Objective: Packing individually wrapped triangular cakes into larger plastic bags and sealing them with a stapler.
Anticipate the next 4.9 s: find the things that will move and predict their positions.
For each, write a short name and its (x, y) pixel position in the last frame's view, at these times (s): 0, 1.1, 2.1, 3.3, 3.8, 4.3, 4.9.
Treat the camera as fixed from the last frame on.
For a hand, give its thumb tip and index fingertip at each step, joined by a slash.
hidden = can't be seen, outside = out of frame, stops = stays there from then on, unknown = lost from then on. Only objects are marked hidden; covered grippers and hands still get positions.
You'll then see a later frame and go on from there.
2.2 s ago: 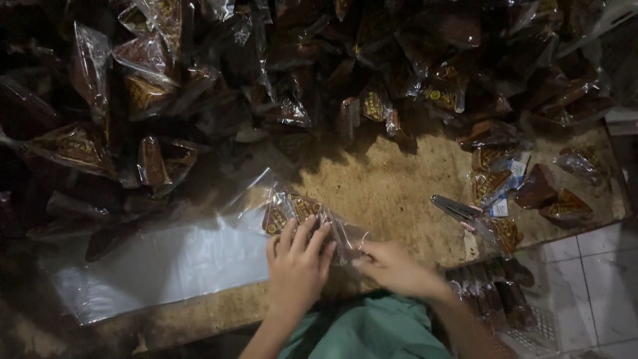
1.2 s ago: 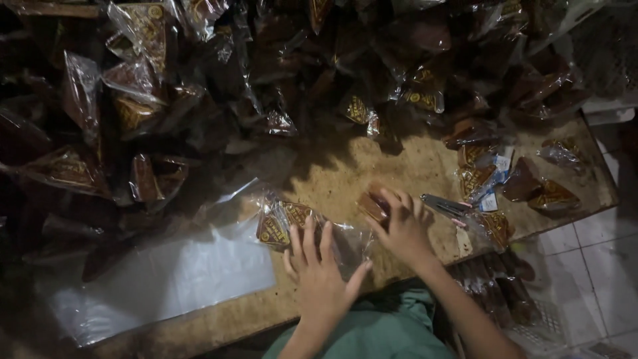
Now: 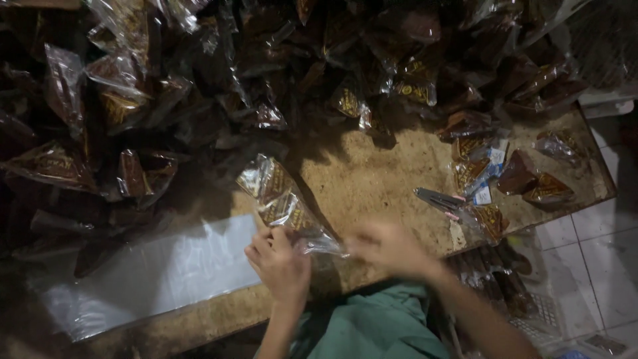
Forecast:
clear plastic bag of cakes: (284, 206) (283, 208) (291, 210) (306, 223) (324, 244) (355, 239) (366, 260)
wrapped triangular cake: hidden (366, 168) (361, 261) (344, 253) hidden hidden hidden
left hand: (295, 238)/(288, 236) (322, 262)/(323, 233) (333, 254)/(330, 251) (383, 293)/(386, 290) (384, 273)/(383, 231) (361, 254)/(358, 243) (371, 273)/(366, 269)
right hand: (348, 246)/(344, 245) (357, 186)/(350, 145) (354, 266)/(350, 241) (346, 262)/(349, 237) (410, 280)/(378, 270) (428, 245)/(432, 240) (394, 259)/(402, 260)

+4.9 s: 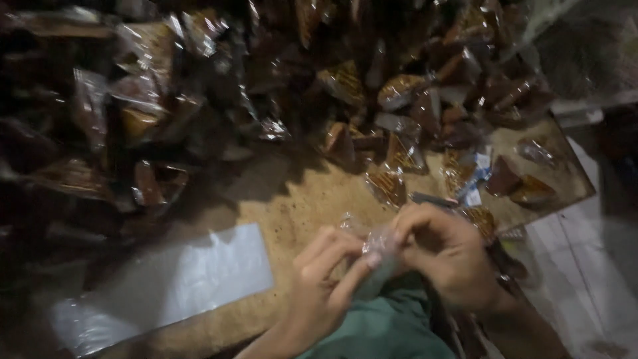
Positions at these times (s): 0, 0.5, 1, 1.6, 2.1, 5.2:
clear plastic bag of cakes: (369, 249) (386, 243) (390, 244) (387, 221) (381, 212) (466, 308)
metal stapler with pink tips: (433, 200) (433, 200) (431, 209) (418, 206) (429, 210) (432, 168)
left hand: (374, 258)/(369, 256) (391, 247)/(388, 251) (397, 280)/(393, 239) (384, 231)/(383, 214) (410, 258)/(404, 225) (264, 278)/(240, 251)
right hand: (394, 245)/(401, 244) (400, 264)/(392, 250) (414, 213)/(430, 194) (426, 192)/(416, 198) (454, 209)/(417, 212) (479, 323)/(487, 293)

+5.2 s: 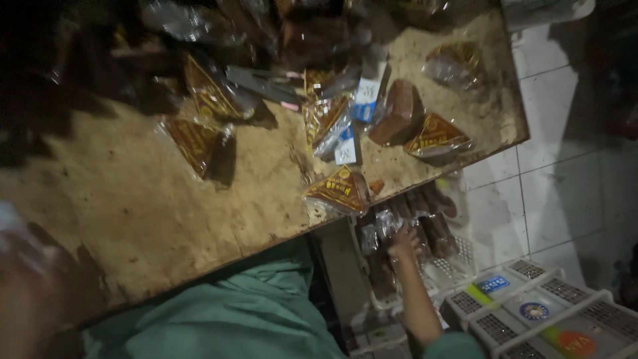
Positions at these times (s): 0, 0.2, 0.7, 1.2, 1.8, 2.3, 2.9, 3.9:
clear plastic bag for cakes: hidden hidden outside outside outside outside outside (44, 210)
wrapped triangular cake: hidden hidden hidden (112, 121) (159, 206) (57, 174) (101, 254) hidden
wrapped triangular cake: (196, 143) (196, 143) (196, 143) (196, 143) (196, 143) (196, 143) (196, 143) (205, 182)
left hand: (80, 252)/(20, 227) (45, 247)/outside outside outside (141, 237)/(109, 242) (85, 220)/(77, 232) (53, 278)/(40, 271) (78, 158)/(11, 140)
right hand: (394, 252)/(408, 223) (348, 246)/(353, 246) outside (95, 131)/(115, 126) (148, 226)/(149, 201) (61, 210)/(32, 133) (110, 282)/(87, 226) (199, 191)/(226, 164)

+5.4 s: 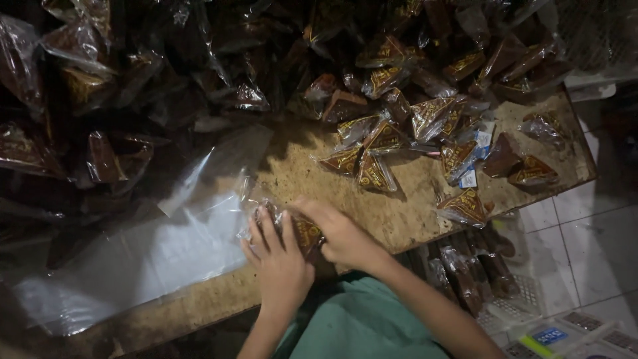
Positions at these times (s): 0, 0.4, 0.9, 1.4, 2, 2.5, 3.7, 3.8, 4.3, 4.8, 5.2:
clear plastic bag for cakes: (274, 219) (262, 218) (263, 223) (273, 214) (275, 206) (264, 209) (266, 210) (271, 216) (275, 211) (267, 210) (267, 210)
wrapped triangular cake: (261, 217) hidden hidden hidden hidden (247, 212) (248, 212) (249, 216) (246, 210) stops
wrapped triangular cake: (304, 232) (284, 230) (279, 237) (289, 214) (282, 211) (276, 209) (275, 207) (280, 211) (277, 202) stops
wrapped triangular cake: (376, 174) (376, 174) (376, 174) (376, 174) (376, 174) (373, 180) (351, 214) (321, 263) (307, 224) hidden hidden
wrapped triangular cake: (342, 162) (342, 162) (342, 162) (342, 162) (342, 162) (350, 159) (385, 157) (385, 157) (385, 157) (384, 156) (371, 181)
left hand: (302, 257)/(285, 214) (283, 247)/(274, 220) (286, 247)/(273, 228) (312, 235)/(271, 218) (292, 200)/(275, 180) (341, 178)/(358, 153) (307, 249)/(299, 236) (294, 255)/(296, 249) (300, 236)/(298, 233) (346, 184)/(356, 159) (352, 205)/(356, 196)
right hand: (331, 240)/(291, 205) (303, 219)/(282, 207) (278, 213)/(265, 212) (338, 205)/(338, 206) (291, 255)/(295, 220) (360, 200)/(377, 173) (351, 230)/(347, 198) (340, 268)/(307, 247) (326, 229)/(318, 211) (376, 149)/(397, 132) (352, 196)/(366, 169)

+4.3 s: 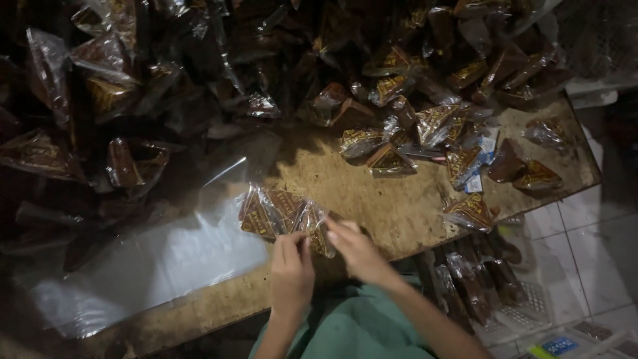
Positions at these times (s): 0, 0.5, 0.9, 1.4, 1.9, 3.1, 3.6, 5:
clear plastic bag for cakes: (282, 216) (275, 215) (275, 215) (286, 216) (264, 206) (267, 206) (269, 206) (290, 232)
wrapped triangular cake: (254, 216) (253, 218) (253, 218) (251, 215) (234, 195) (231, 190) (226, 184) (240, 224)
wrapped triangular cake: (284, 208) (282, 209) (282, 209) (281, 206) (264, 195) (258, 192) (251, 184) (263, 218)
wrapped triangular cake: (314, 229) hidden hidden hidden (285, 219) (272, 221) (269, 214) (289, 239)
wrapped triangular cake: (390, 162) (388, 163) (376, 187) (348, 229) (308, 223) (296, 219) (291, 209) (308, 232)
wrapped triangular cake: hidden hidden hidden hidden hidden (350, 93) (377, 218) (328, 246)
left hand: (307, 241)/(305, 238) (352, 190)/(361, 165) (358, 210)/(362, 201) (347, 255)/(326, 221) (296, 245)/(305, 243) (313, 250)/(311, 230) (312, 255)/(306, 251) (376, 279)/(370, 278)
right hand: (332, 234)/(324, 216) (380, 156)/(400, 140) (357, 202)/(371, 175) (338, 239)/(356, 210) (327, 239)/(304, 208) (329, 88)/(371, 90) (375, 229)/(383, 197) (351, 246)/(340, 234)

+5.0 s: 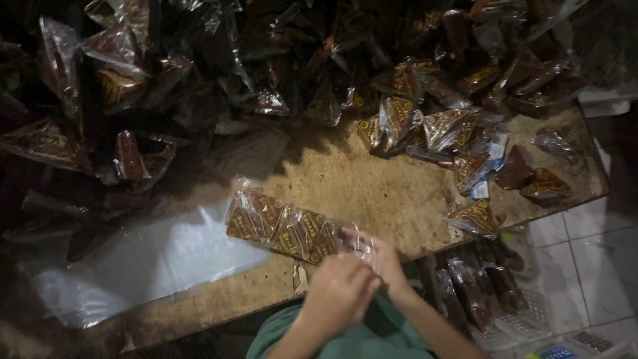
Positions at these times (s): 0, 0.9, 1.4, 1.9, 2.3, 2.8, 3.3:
clear plastic bag for cakes: (294, 229) (346, 233) (346, 277) (374, 251) (359, 233) (352, 236) (371, 220)
metal stapler with pink tips: (431, 157) (431, 157) (431, 157) (431, 157) (431, 157) (428, 153) (449, 180)
left hand: (378, 280)/(372, 279) (360, 256)/(358, 232) (369, 302)/(360, 264) (374, 255)/(373, 249) (384, 237)/(372, 222) (375, 247)/(375, 255) (392, 234)/(386, 218)
right hand: (354, 246)/(343, 233) (432, 259)/(428, 222) (366, 270)/(377, 284) (382, 268)/(367, 243) (376, 231)/(365, 246) (416, 155)/(419, 149) (442, 158)/(439, 155)

